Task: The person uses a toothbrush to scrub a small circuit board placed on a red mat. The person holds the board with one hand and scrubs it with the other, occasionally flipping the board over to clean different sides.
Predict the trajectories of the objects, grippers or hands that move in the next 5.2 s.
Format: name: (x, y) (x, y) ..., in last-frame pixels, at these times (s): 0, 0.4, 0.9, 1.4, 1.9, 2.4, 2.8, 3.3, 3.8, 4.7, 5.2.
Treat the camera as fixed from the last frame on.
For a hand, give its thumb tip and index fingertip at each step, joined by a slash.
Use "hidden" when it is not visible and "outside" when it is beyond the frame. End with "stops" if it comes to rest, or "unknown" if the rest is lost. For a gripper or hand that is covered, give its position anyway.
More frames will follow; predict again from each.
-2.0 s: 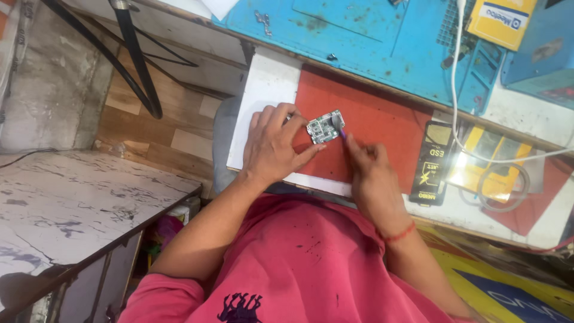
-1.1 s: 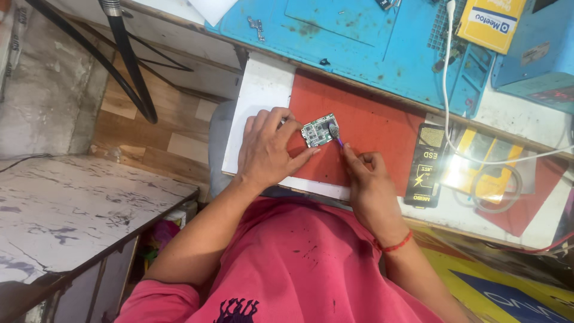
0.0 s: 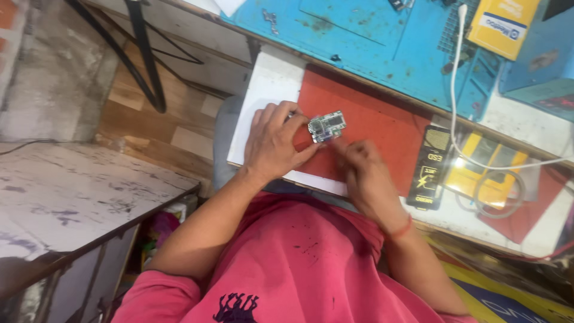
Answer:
purple toothbrush: (332, 143) (284, 174) (328, 142) (319, 126) (323, 142) (332, 142) (345, 129) (343, 132) (332, 142) (349, 123) (348, 127)
left hand: (319, 146)/(307, 124) (321, 148)/(306, 122) (319, 143)/(308, 118) (318, 146)/(306, 109) (316, 146)/(308, 111) (321, 145)/(312, 119) (324, 143)/(313, 118) (324, 144)/(312, 118) (324, 145)/(313, 119) stops
right hand: (347, 166)/(333, 144) (297, 189)/(289, 176) (352, 165)/(333, 138) (344, 160)/(327, 132) (348, 170)/(326, 141) (359, 170)/(339, 138) (368, 168)/(351, 134) (363, 170)/(347, 136) (361, 171)/(341, 141) (363, 162)/(352, 131) (366, 158)/(353, 131)

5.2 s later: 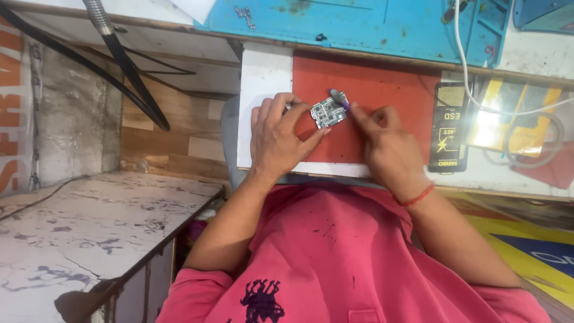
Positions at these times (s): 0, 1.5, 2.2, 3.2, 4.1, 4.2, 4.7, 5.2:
purple toothbrush: (347, 107) (340, 133) (353, 117) (363, 108) (386, 52) (381, 59) (387, 33) (373, 39)
small circuit board: (329, 111) (337, 114) (340, 116) (343, 114) (334, 116) (334, 115) stops
left hand: (327, 133)/(311, 110) (328, 139)/(316, 111) (337, 136)/(320, 111) (340, 137)/(321, 111) (328, 136)/(313, 111) stops
right hand: (373, 136)/(353, 110) (363, 161)/(347, 132) (376, 139)/(360, 113) (388, 125)/(369, 102) (399, 72)/(389, 52) (393, 90)/(383, 66) (399, 64)/(386, 42) (390, 74)/(379, 46)

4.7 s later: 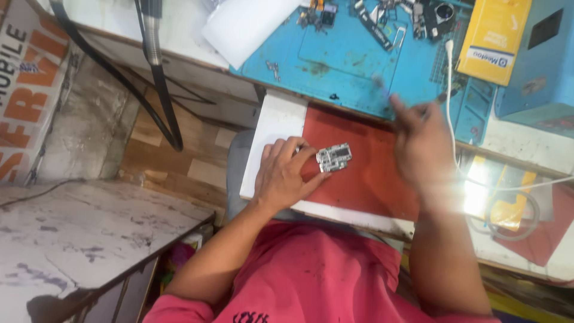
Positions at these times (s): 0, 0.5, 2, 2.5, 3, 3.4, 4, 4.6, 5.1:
purple toothbrush: (390, 97) (378, 100) (327, 169) (364, 132) (396, 71) (333, 172) (343, 152) (384, 138) (342, 165)
right hand: (398, 124)/(389, 104) (390, 132)/(382, 107) (345, 194)/(333, 169) (374, 165)/(364, 137) (404, 99)/(398, 68) (351, 201)/(339, 176) (361, 190)/(341, 162) (386, 165)/(388, 138) (363, 191)/(348, 164)

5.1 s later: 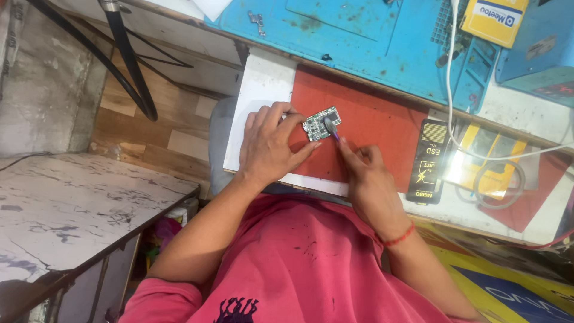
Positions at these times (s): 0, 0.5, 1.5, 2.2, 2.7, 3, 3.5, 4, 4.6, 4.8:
purple toothbrush: (336, 136) (331, 133) (318, 126) (339, 121) (327, 133) (321, 141) (333, 141) (329, 129) (360, 138) (403, 130)
small circuit board: (322, 124) (321, 120) (325, 121) (320, 124) (320, 122) (323, 124) (324, 124) (324, 125) (336, 130) (336, 128)
left hand: (318, 144)/(303, 119) (316, 146)/(303, 119) (316, 145)/(303, 110) (314, 144)/(301, 115) (314, 145)/(302, 115) (314, 145)/(302, 113) (315, 144)/(305, 118) (319, 144)/(309, 117) (327, 150)/(318, 122) (327, 149)/(316, 122)
right hand: (358, 164)/(344, 135) (359, 167)/(334, 140) (346, 158)/(329, 131) (358, 152)/(341, 124) (353, 160)/(330, 134) (351, 165)/(328, 139) (360, 172)/(338, 138) (349, 158)/(332, 133) (369, 168)/(362, 139) (400, 160)/(396, 137)

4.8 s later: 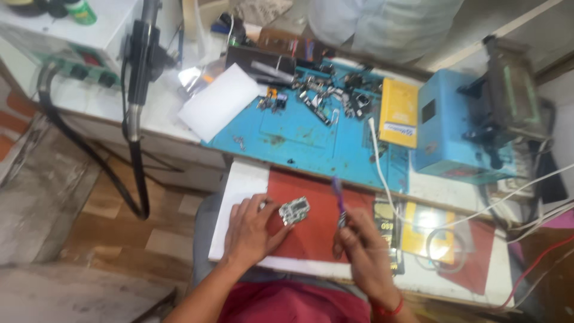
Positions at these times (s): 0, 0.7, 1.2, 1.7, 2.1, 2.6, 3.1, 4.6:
purple toothbrush: (341, 206) (293, 218) (289, 220) (289, 223) (289, 225) (298, 224) (291, 221) (289, 226)
right hand: (344, 230)/(337, 212) (313, 245)/(298, 219) (307, 241)/(295, 223) (410, 219)/(414, 206) (311, 245)/(294, 223) (315, 240)/(300, 217) (311, 232)/(293, 217) (313, 242)/(298, 220)

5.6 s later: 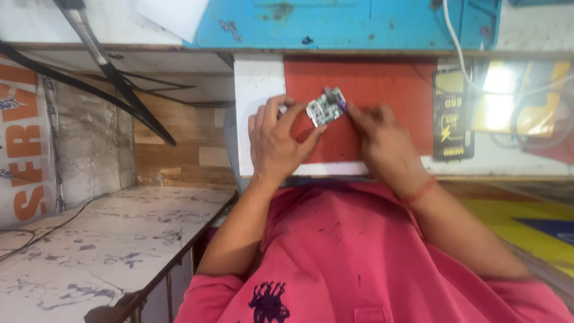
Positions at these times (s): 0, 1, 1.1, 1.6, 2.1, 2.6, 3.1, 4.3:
purple toothbrush: (343, 106) (331, 102) (323, 119) (328, 121) (329, 122) (329, 126) (325, 118) (343, 104)
right hand: (366, 133)/(347, 106) (357, 136)/(332, 112) (356, 134)/(332, 112) (359, 136)/(336, 114) (357, 137)/(333, 115) (354, 143)/(327, 118) (356, 147)/(329, 119) (371, 142)/(347, 117)

